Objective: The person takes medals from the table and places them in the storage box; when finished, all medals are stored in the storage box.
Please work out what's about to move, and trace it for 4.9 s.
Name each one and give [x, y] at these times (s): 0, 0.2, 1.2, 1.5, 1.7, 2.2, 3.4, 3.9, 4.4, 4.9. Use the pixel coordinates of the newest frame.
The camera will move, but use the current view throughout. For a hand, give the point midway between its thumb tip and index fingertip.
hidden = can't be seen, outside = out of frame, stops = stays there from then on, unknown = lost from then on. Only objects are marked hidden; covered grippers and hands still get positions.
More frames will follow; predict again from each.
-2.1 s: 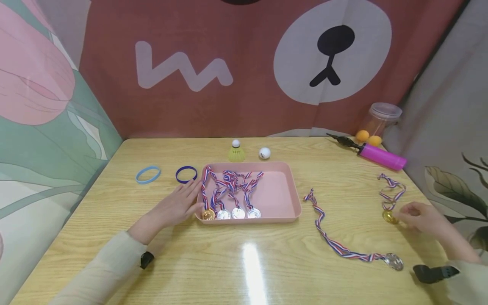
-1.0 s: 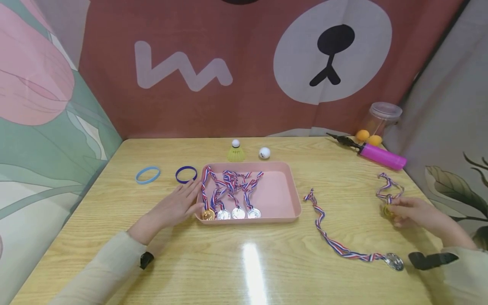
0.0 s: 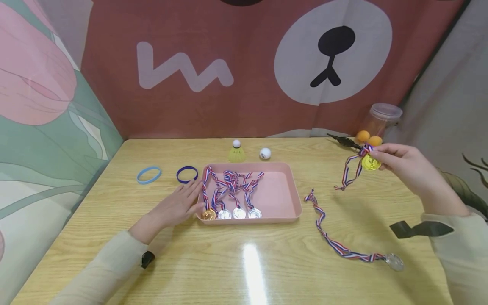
gold medal with striped ribbon: [371, 162] [355, 155] [278, 174] [273, 183] [272, 194] [272, 212] stops
right hand: [372, 156] [354, 150] [277, 169] [273, 178] [272, 189] [273, 206] [276, 206] [296, 193] [343, 198] [375, 228]

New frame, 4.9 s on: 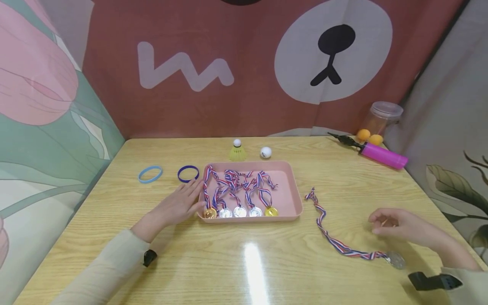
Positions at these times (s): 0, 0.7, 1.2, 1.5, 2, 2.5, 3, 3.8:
silver medal with striped ribbon: [396, 260] [396, 261] [394, 261] [390, 254] [381, 242] [378, 215] [363, 174] [343, 130]
right hand: [375, 227] [385, 254] [386, 251] [385, 245] [377, 229] [374, 200] [367, 164] [346, 114]

